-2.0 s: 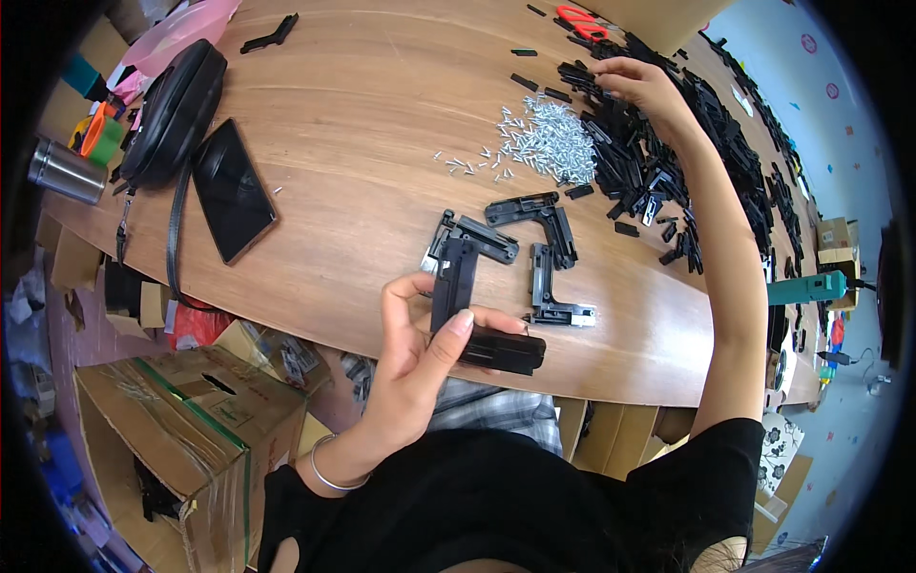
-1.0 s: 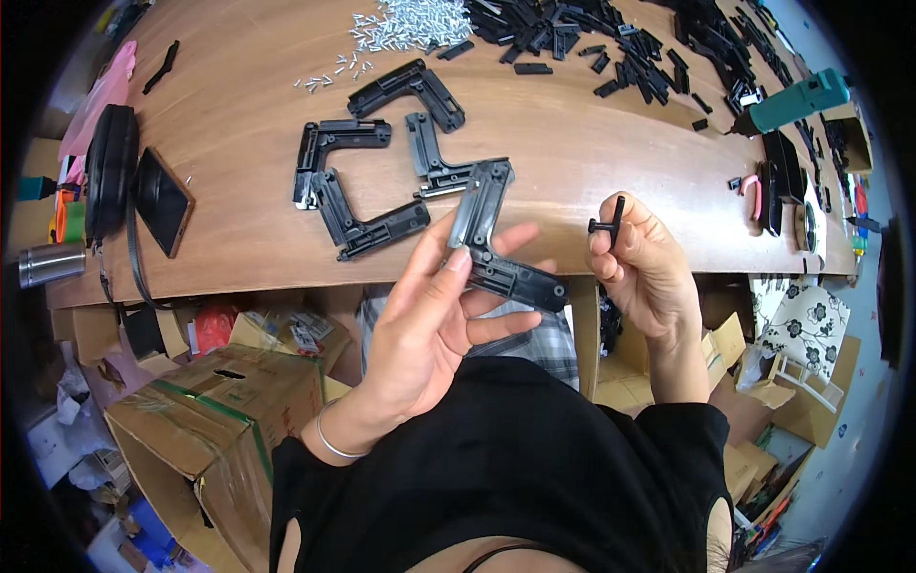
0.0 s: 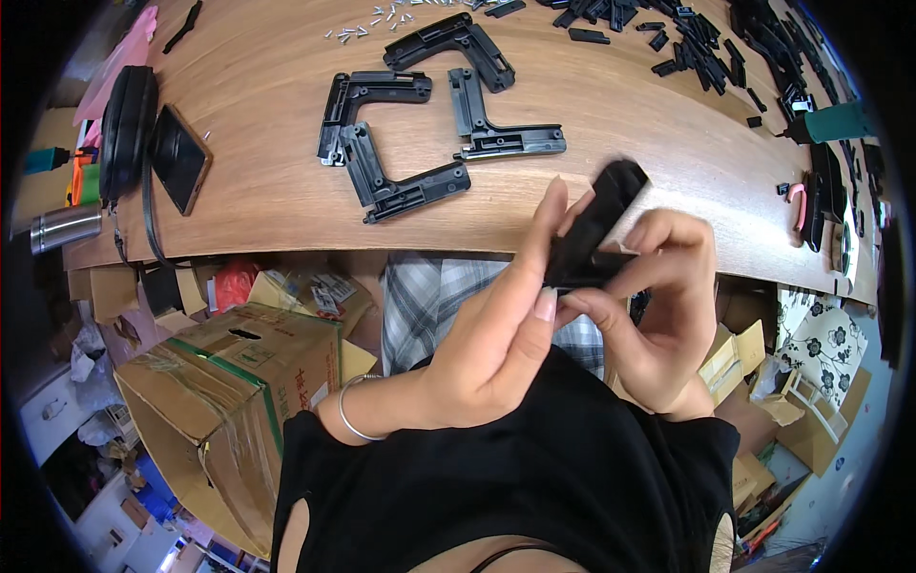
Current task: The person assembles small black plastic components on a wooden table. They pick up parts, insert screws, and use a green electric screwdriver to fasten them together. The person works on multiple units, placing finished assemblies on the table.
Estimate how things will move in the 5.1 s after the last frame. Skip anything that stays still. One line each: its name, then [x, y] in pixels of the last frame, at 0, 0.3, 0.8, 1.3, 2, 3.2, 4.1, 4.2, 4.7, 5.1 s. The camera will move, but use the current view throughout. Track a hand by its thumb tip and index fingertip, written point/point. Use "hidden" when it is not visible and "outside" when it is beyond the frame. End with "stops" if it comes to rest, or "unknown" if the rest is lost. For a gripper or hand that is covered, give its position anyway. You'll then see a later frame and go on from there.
black L-shaped plastic housing: [580, 255] [612, 289] [610, 237] [649, 162] [636, 149] stops
black L-shaped plastic housing: [458, 36] [458, 36] [458, 36] [458, 36] outside [511, 166] [609, 264] [610, 263] [648, 329] [645, 317]
small black T-shaped plastic pin: hidden hidden hidden hidden outside [531, 237] hidden hidden hidden hidden
left hand: [553, 300]/[550, 186] [563, 324]/[610, 232] [603, 254]/[609, 189] [612, 173]/[616, 137] [409, 2]/outside [452, 179]/[510, 107] [576, 289]/[597, 192] [577, 302]/[595, 206] [615, 347]/[668, 285] [624, 335]/[666, 278]
right hand: [580, 301]/[626, 262] [641, 291]/[596, 238] [635, 285]/[637, 243] [680, 203]/[677, 187] outside [582, 267]/[570, 220] [601, 353]/[652, 283] [576, 365]/[594, 277] [636, 304]/[609, 305] [631, 305]/[615, 296]

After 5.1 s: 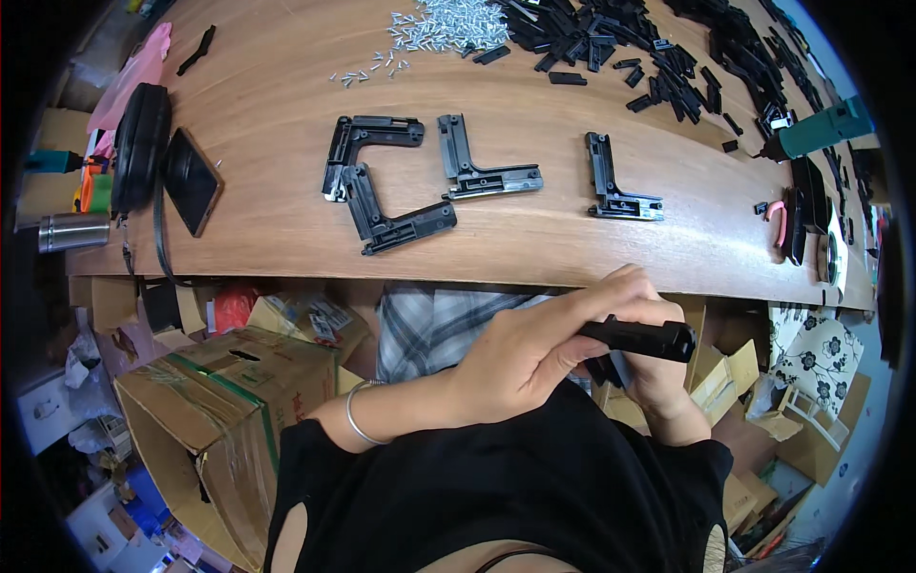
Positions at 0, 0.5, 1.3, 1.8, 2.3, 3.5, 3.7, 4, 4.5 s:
black L-shaped plastic housing: [615, 338] [569, 269] [581, 219] stops
black L-shaped plastic housing: [352, 132] [352, 132] [349, 131] [306, 120] [376, 168] [549, 293] [552, 315] [540, 286] [589, 357]
small black T-shaped plastic pin: hidden hidden hidden outside [494, 77] hidden hidden hidden hidden
left hand: [597, 355]/[635, 301] [570, 258]/[570, 227] [352, 141]/[332, 100] [313, 128]/[292, 121] [365, 156]/[407, 128] [520, 333]/[539, 233] [538, 353]/[567, 250] [534, 325]/[556, 238] [592, 358]/[624, 305]
right hand: [605, 328]/[591, 321] [598, 326]/[613, 284] [605, 121]/[596, 107] outside [501, 84]/[489, 72] [543, 375]/[554, 319] [543, 401]/[543, 331] [658, 322]/[648, 259] [595, 324]/[573, 310]

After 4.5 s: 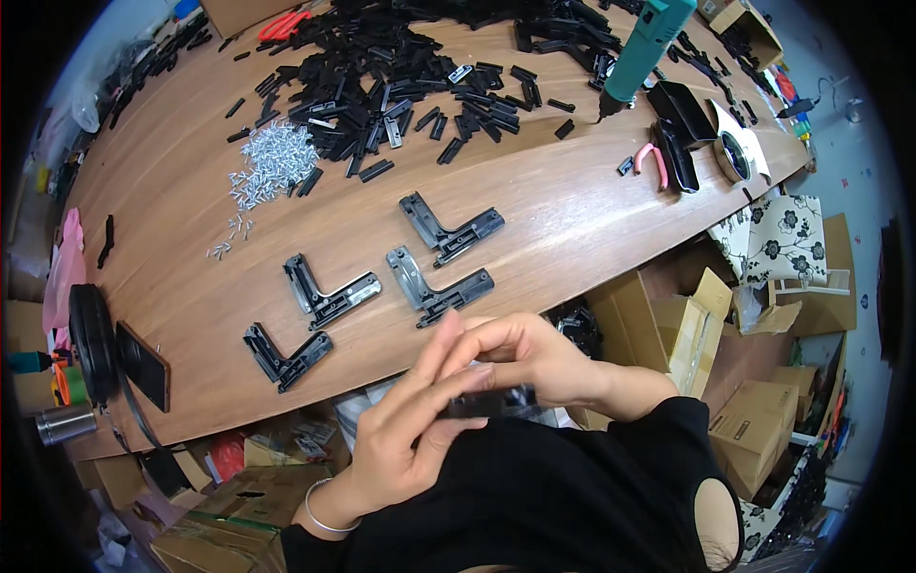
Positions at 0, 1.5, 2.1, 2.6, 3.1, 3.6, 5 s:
black L-shaped plastic housing: [429, 297] [429, 297] [429, 297] [413, 297] stops
black L-shaped plastic housing: [490, 403] [225, 303] stops
small flat black plastic insert: hidden [500, 129] [481, 122] [439, 295] hidden hidden hidden
left hand: [466, 415]/[475, 360] [453, 341]/[409, 275] [439, 323]/[398, 272] [439, 318]/[376, 250] [434, 323]/[386, 259] [444, 319]/[393, 263] [378, 330]/[348, 307]
right hand: [463, 383]/[440, 379] [487, 110]/[485, 101] [481, 135]/[470, 107] [467, 297]/[454, 286] [464, 315]/[441, 299] [396, 162]/[377, 150] [344, 99]/[334, 88]

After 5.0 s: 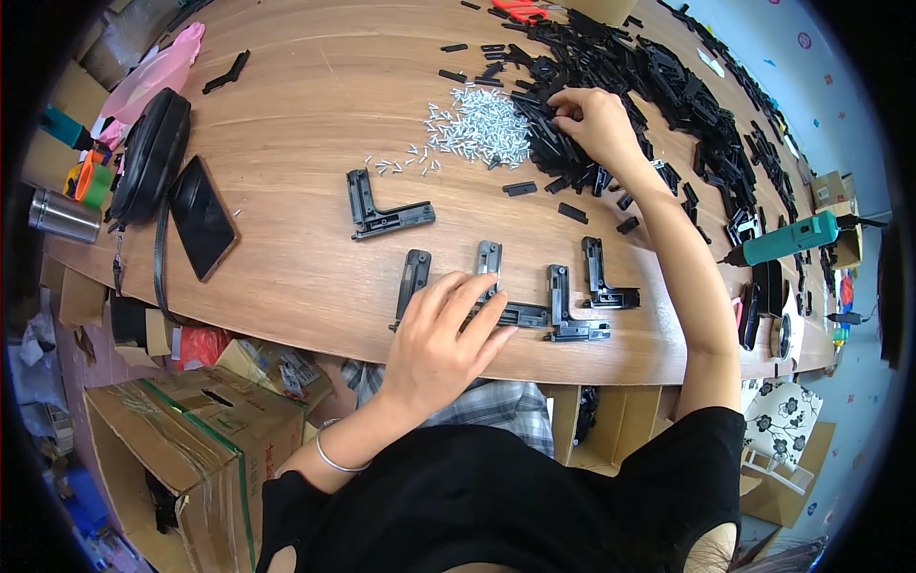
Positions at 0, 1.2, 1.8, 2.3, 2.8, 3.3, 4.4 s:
left hand: [504, 331]/[497, 298] [506, 331]/[488, 276] [507, 335]/[488, 266] [506, 337]/[481, 276] [509, 341]/[479, 277] [508, 335]/[477, 272] [500, 342]/[465, 283]
right hand: [558, 116]/[554, 100] [527, 83]/[523, 71] [576, 123]/[572, 105] [538, 55]/[535, 47] [532, 71]/[527, 58] [510, 51]/[492, 39] [558, 59]/[556, 58]

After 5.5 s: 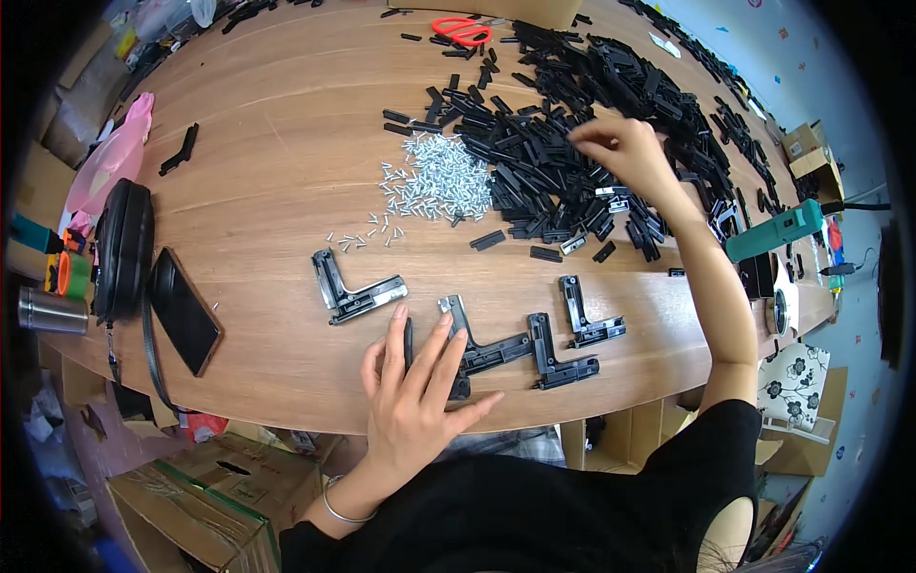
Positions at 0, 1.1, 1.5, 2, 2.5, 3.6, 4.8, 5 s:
black L-shaped plastic housing: [411, 351] [411, 351] [411, 351] [411, 351] [411, 351] [417, 391] [407, 384] [403, 386]
left hand: [489, 396]/[452, 341] [474, 374]/[461, 339] [480, 376]/[458, 342] [498, 390]/[458, 349] [490, 402]/[448, 369] [413, 417]/[383, 340] [413, 404]/[393, 344] [411, 401]/[398, 349]
right hand: [581, 143]/[571, 133] [507, 373]/[499, 355] [518, 309]/[507, 291] [529, 128]/[528, 109] [501, 95]/[507, 79] [455, 408]/[440, 397] [448, 399]/[433, 392] [446, 407]/[426, 385]

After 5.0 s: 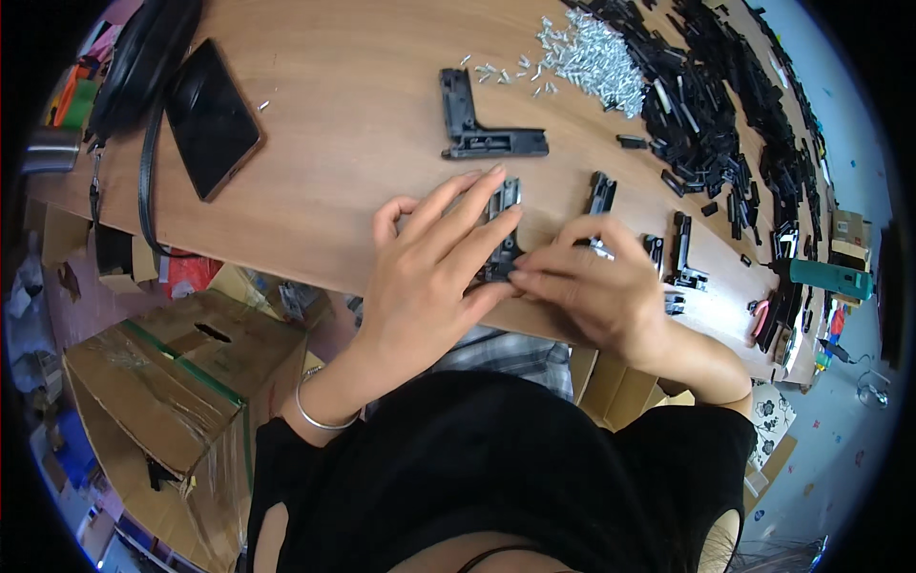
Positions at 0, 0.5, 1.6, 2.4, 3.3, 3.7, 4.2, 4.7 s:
small flat black plastic insert: hidden hidden outside [483, 145] hidden hidden hidden hidden
left hand: [494, 283]/[513, 214] [506, 294]/[510, 221] [509, 299]/[509, 226] [460, 171]/[447, 72] [464, 174]/[440, 77] [463, 165]/[437, 66] [667, 314]/[684, 239] [655, 299]/[678, 243]
right hand: [543, 301]/[538, 267] outside outside [518, 157]/[511, 140] outside [675, 33]/[668, 19] [702, 284]/[706, 272] [688, 288]/[696, 278]

